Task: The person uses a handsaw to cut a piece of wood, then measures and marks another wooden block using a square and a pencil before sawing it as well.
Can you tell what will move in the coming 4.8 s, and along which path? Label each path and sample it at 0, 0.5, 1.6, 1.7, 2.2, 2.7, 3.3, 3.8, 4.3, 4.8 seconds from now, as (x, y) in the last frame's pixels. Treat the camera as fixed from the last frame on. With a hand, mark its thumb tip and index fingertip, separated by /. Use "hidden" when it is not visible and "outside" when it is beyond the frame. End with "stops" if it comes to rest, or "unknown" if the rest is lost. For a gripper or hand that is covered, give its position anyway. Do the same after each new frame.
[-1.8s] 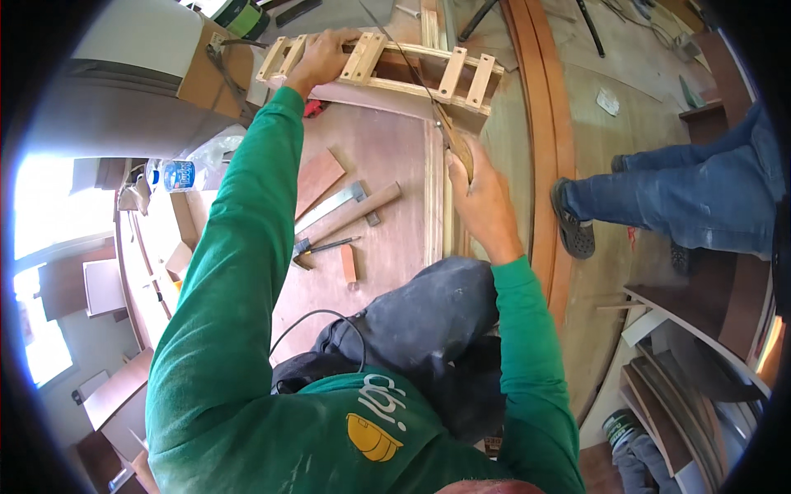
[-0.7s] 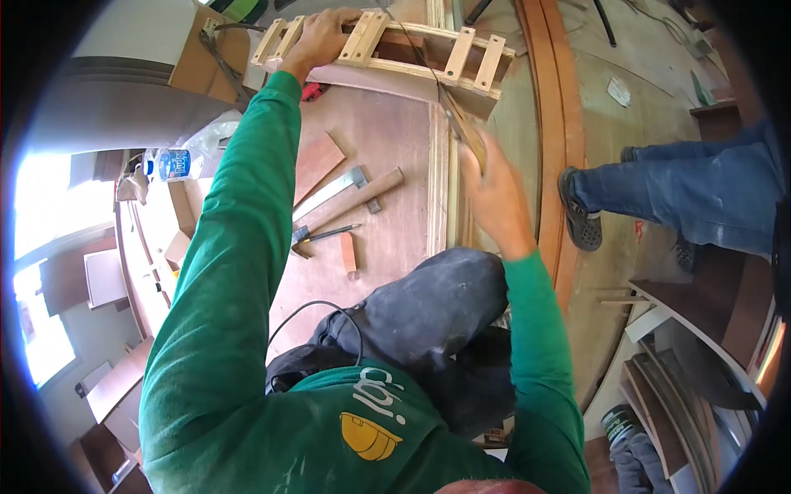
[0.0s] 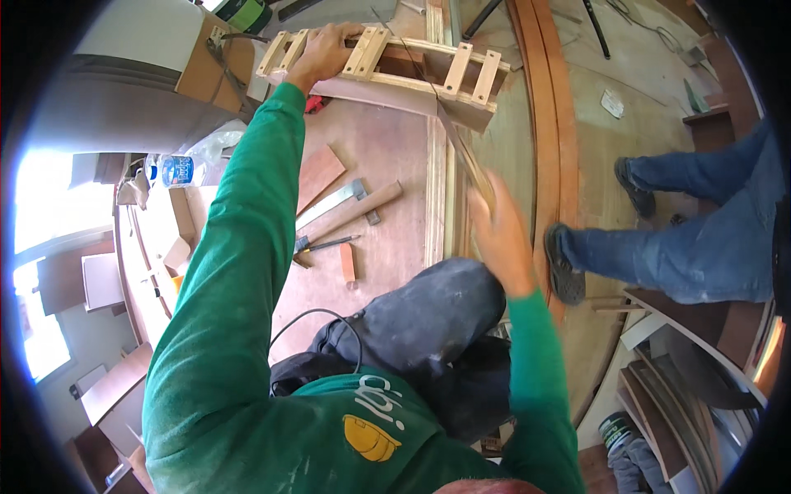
handsaw with wooden handle: (450, 127) (445, 109) (447, 123) (457, 144) (447, 116) (453, 112) (479, 182) (492, 310) (392, 247) (397, 215)
left hand: (367, 48)/(364, 34) (371, 45)/(370, 28) (367, 45)/(365, 31) (366, 46)/(365, 33) (366, 46)/(366, 31) (369, 42)/(368, 27) (364, 46)/(362, 30) (316, 58)/(306, 36) (372, 104)/(382, 90) (422, 49)/(430, 48)
right hand: (475, 196)/(487, 171) (466, 172)/(476, 147) (474, 195)/(485, 172) (485, 222)/(496, 198) (473, 189)/(482, 164) (477, 180)/(485, 158) (520, 273)/(526, 248) (530, 430)/(532, 406) (449, 309)/(447, 308) (476, 270)/(493, 251)

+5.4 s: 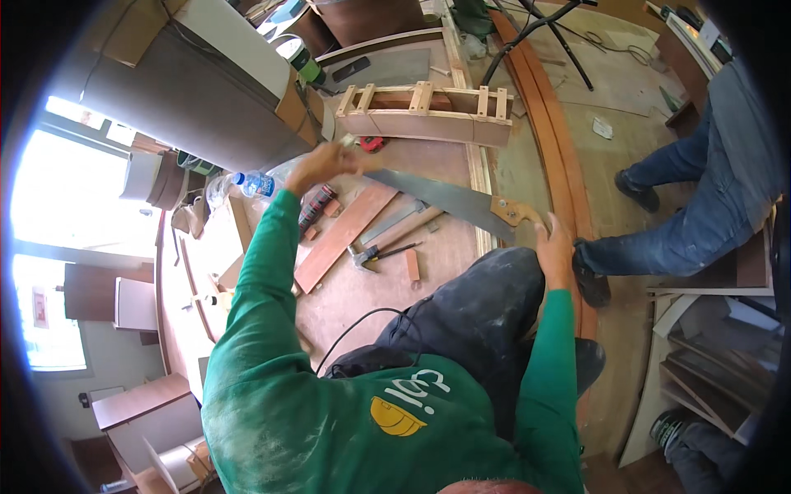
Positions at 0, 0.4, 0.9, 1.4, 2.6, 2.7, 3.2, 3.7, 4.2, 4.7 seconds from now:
wooden miter box: (423, 114) (423, 114) (432, 121) (440, 133) (438, 141) stops
reddish wooden board: (395, 103) (395, 103) (395, 103) (402, 124) (335, 179) (323, 196) (313, 252) (471, 265) (479, 286) (501, 298)
left hand: (359, 169)/(357, 161) (354, 86)/(349, 99) (368, 101)/(357, 104) (363, 126)/(363, 128) (300, 194)/(300, 195) (285, 212)/(285, 215) (265, 268)/(276, 268) (401, 256)/(405, 255) (523, 303)/(538, 271) (507, 328)/(515, 295)
right hand: (540, 226)/(551, 214) (534, 195)/(548, 178) (432, 118)/(454, 119) (443, 138)/(461, 120) (469, 143)/(466, 136) (470, 145)/(466, 137) (456, 179)/(462, 164) (523, 282)/(521, 270) (523, 294)/(523, 278) (521, 301)/(525, 285)

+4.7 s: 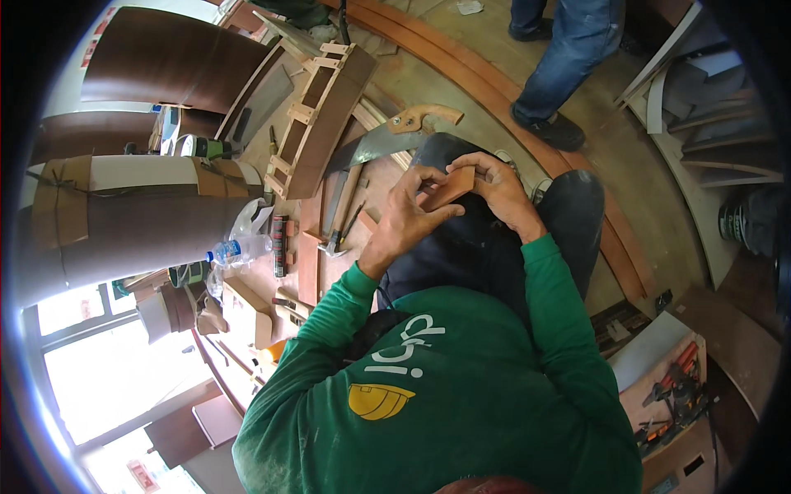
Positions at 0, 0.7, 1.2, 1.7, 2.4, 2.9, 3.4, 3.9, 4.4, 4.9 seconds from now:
reddish wooden board: (445, 193) (435, 213) (437, 212) (410, 205) (405, 240) stops
black pencil with yellow end: (351, 226) (351, 226) (351, 226) (351, 226) (357, 219) (358, 211) (509, 143) (515, 141) (552, 148) (541, 146)
left hand: (460, 212)/(444, 179) (470, 231)/(447, 175) (467, 238)/(451, 175) (441, 241)/(416, 173) (364, 228)/(358, 227) (368, 217)/(363, 210) (361, 221)/(350, 206) (366, 222)/(347, 214) (378, 221)/(364, 211) (354, 198)/(338, 191)
right hand: (460, 181)/(453, 166) (491, 165)/(480, 169) (490, 167)/(479, 170) (489, 159)/(475, 160) (371, 202)/(370, 187) (374, 208)/(362, 196) (515, 156)/(516, 153) (515, 157)/(513, 149) (546, 160)/(544, 154) (533, 154)/(530, 151)

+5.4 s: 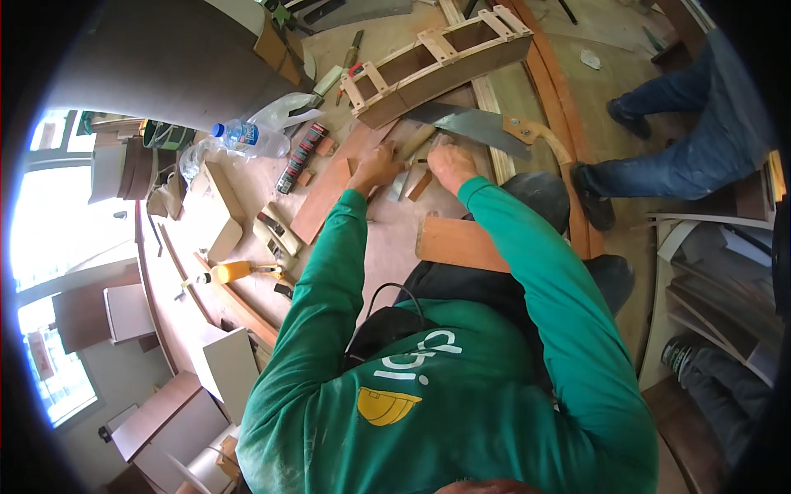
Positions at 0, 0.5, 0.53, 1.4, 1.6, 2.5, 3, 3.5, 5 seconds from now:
reddish wooden board: (472, 245) (472, 245) (472, 245) (504, 202) (500, 204) (503, 190) (502, 196) (505, 196) (497, 193)
black pencil with yellow end: (423, 161) (422, 150) (425, 149) (592, 259) (631, 295) (591, 256) (591, 224) (589, 220) (615, 253)
metal try square: (410, 173) (409, 164) (413, 162) (632, 244) (632, 244) (574, 205) (576, 172) (575, 169) (583, 181)
claw hammer with wooden handle: (408, 147) (376, 157) (370, 177) stops
left hand: (404, 163)/(393, 148) (403, 195)/(395, 171) (414, 206)/(409, 181) (510, 211)/(517, 186) (526, 196)/(532, 174) (525, 211)/(534, 179) (541, 223)/(548, 181) (538, 222)/(561, 193) (545, 224)/(567, 203)
right hand: (438, 159)/(440, 158) (436, 162)/(437, 155) (436, 164)/(439, 157) (605, 287)/(610, 271) (606, 280)/(609, 265) (555, 236)/(557, 231) (556, 204)/(555, 207) (551, 202)/(549, 200) (593, 236)/(598, 223)

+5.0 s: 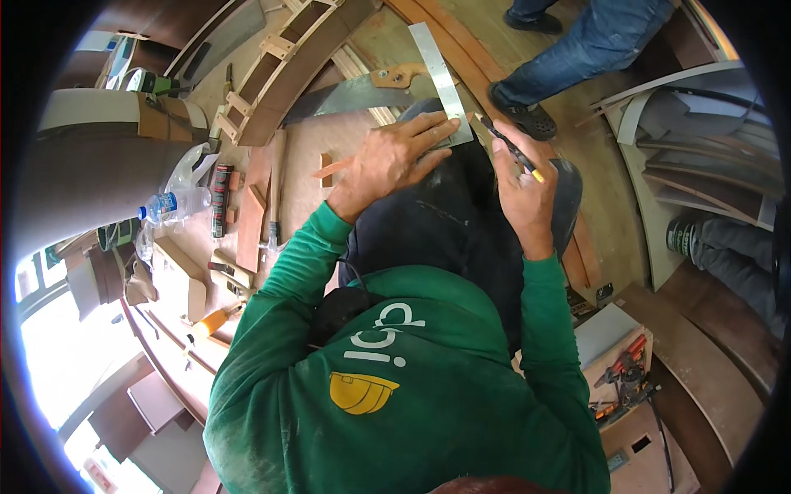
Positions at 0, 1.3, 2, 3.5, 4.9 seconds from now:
reddish wooden board: (383, 148) (384, 152) (408, 161) (413, 152) (411, 151)
black pencil with yellow end: (510, 148) (503, 170) hidden (476, 160) (477, 157)
metal try square: (442, 90) (447, 97) (565, 129) (448, 129) (448, 123)
left hand: (445, 156)/(457, 123) (442, 160)/(456, 130) (438, 181)/(435, 149) (445, 174)/(445, 129) (444, 171)/(441, 125)
right hand: (499, 144)/(499, 128) (488, 161)/(487, 147) (556, 173)/(543, 177) (457, 158)/(451, 178) (453, 153)/(448, 174)

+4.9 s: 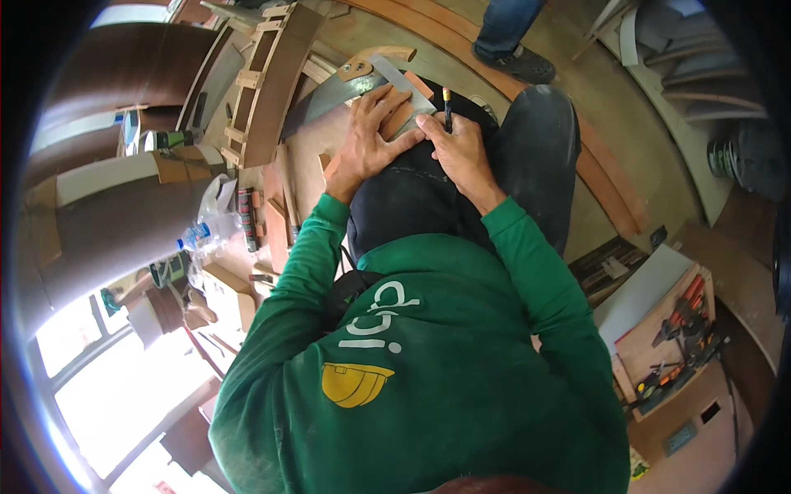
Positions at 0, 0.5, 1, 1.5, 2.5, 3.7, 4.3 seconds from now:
black pencil with yellow end: (447, 111) (481, 108) (529, 104) (497, 107) (432, 73) (480, 122) (535, 113)
metal try square: (408, 89) (409, 88) (409, 87) (407, 87) (410, 86) (406, 86) (514, 46)
left hand: (421, 135)/(405, 93) (426, 135)/(410, 92) (423, 133)/(408, 91) (421, 134)/(404, 91) (429, 137)/(416, 94) (429, 137)/(415, 97) (386, 124)/(372, 113)
right hand: (421, 115)/(426, 137) (462, 99)/(448, 116) (514, 83)/(501, 87) (481, 101)/(476, 90) (420, 76)/(419, 68) (459, 107)/(471, 106) (527, 83)/(512, 90)

